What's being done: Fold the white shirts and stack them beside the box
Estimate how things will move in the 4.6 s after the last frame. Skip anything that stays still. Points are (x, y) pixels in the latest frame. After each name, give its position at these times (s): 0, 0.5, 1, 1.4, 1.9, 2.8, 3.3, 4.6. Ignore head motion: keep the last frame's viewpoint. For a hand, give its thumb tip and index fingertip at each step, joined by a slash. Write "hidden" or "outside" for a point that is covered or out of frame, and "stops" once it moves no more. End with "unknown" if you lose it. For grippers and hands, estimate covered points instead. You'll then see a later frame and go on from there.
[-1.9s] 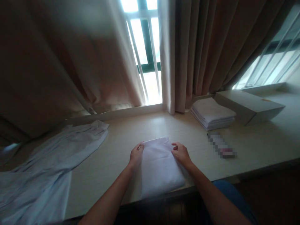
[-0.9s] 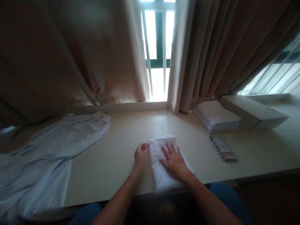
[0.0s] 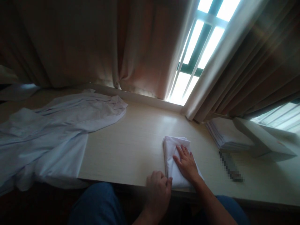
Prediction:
folded white shirt: (180, 162) (180, 161) (182, 159) (183, 161) (184, 161) (177, 160) (172, 166) (172, 160)
left hand: (170, 180)/(169, 184) (176, 179)/(175, 164) (179, 181)/(175, 161) (178, 179)/(176, 161) (179, 179)/(175, 161) (179, 182)/(174, 162) (172, 156)/(167, 142) (176, 186)/(176, 164)

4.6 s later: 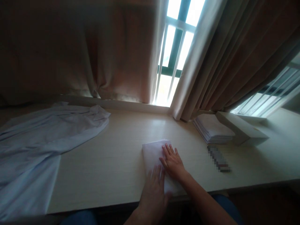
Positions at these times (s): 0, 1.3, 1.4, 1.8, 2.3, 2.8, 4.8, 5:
folded white shirt: (162, 166) (165, 169) (166, 169) (167, 170) (168, 171) (169, 189) (231, 123) (227, 119)
left hand: (168, 194)/(166, 171) (152, 166)/(147, 169) (153, 185)/(149, 186) (156, 197)/(154, 192) (152, 193)/(151, 197) unknown
right hand: (161, 159)/(163, 148) (187, 194)/(184, 200) (187, 189)/(188, 192) (186, 189)/(185, 186) (188, 189)/(185, 194) (193, 205)/(189, 210) (235, 116)/(231, 117) (231, 112)/(228, 114)

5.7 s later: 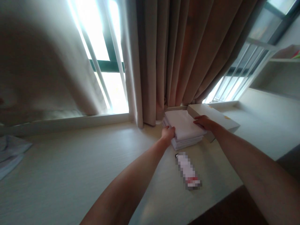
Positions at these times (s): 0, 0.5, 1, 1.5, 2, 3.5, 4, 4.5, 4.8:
white collared shirt: (10, 154) (10, 154) (10, 154) hidden hidden (102, 223) outside (119, 201) (109, 210)
left hand: (176, 128)/(174, 126) (179, 187)/(181, 174) outside outside outside outside outside outside outside
right hand: (194, 121)/(195, 117) (175, 134)/(178, 125) (121, 204)/(123, 185) (108, 217)/(117, 194) (106, 216)/(116, 194) (158, 187)/(155, 172) (131, 175)/(123, 167) (144, 182)/(142, 177) (148, 189)/(159, 176)

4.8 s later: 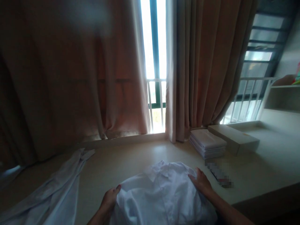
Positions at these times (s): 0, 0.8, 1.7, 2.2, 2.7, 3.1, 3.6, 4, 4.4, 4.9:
white collared shirt: (162, 199) (164, 192) (161, 193) (160, 196) (162, 191) (160, 191) (160, 193) (157, 192) (158, 188) (160, 191)
left hand: (123, 185)/(123, 192) (119, 159)/(120, 159) (158, 191)/(158, 178) (157, 188)/(156, 179) (158, 189)/(159, 179) (159, 189)/(159, 178) (158, 188)/(159, 177) (158, 187)/(159, 182) (158, 189)/(157, 177) (158, 188)/(157, 178)
right hand: (191, 175)/(196, 170) (208, 156)/(207, 157) (165, 189)/(166, 178) (165, 187)/(166, 178) (167, 163)/(168, 155) (163, 173)/(162, 174) (160, 162)/(162, 165) (157, 174)/(159, 171) (159, 157)/(159, 150) (162, 173)/(161, 167)

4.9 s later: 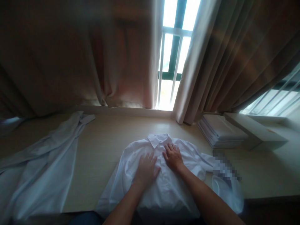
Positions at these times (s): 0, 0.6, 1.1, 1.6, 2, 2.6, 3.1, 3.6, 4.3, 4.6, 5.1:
left hand: (158, 168)/(158, 158) (159, 169)/(158, 162) (155, 137)/(148, 135) (148, 142)/(149, 139) (155, 140)/(153, 139) (152, 140)/(153, 140) (152, 140)/(151, 140) (154, 140)/(153, 140) (152, 139)/(153, 138) (150, 138)/(151, 139) (150, 139)/(148, 136)
right hand: (164, 154)/(164, 147) (166, 134)/(169, 135) (169, 142)/(169, 143) (172, 141)/(172, 141) (172, 141)/(171, 139) (173, 140)/(174, 141) (171, 140)/(171, 141) (173, 141)/(174, 140) (176, 139)/(175, 139) (175, 138)/(176, 138) (176, 137)/(178, 135)

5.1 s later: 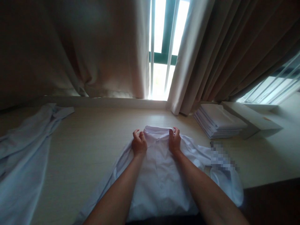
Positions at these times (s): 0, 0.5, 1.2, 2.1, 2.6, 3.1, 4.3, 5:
white collared shirt: (159, 175) (158, 176) (157, 183) (158, 186) (158, 186) (164, 188) (163, 193) (164, 186)
left hand: (141, 133)/(139, 130) (142, 137)/(141, 135) (128, 156)/(124, 146) (121, 151)/(121, 153) (147, 150)/(149, 146) (166, 144)/(164, 150) (164, 158)/(165, 151) (154, 148)/(151, 142)
right hand: (171, 130)/(174, 127) (171, 135)/(168, 135) (181, 149)/(182, 143) (186, 149)/(185, 146) (169, 145)/(169, 142) (166, 153)/(166, 153) (158, 151)/(163, 152) (169, 136)/(167, 136)

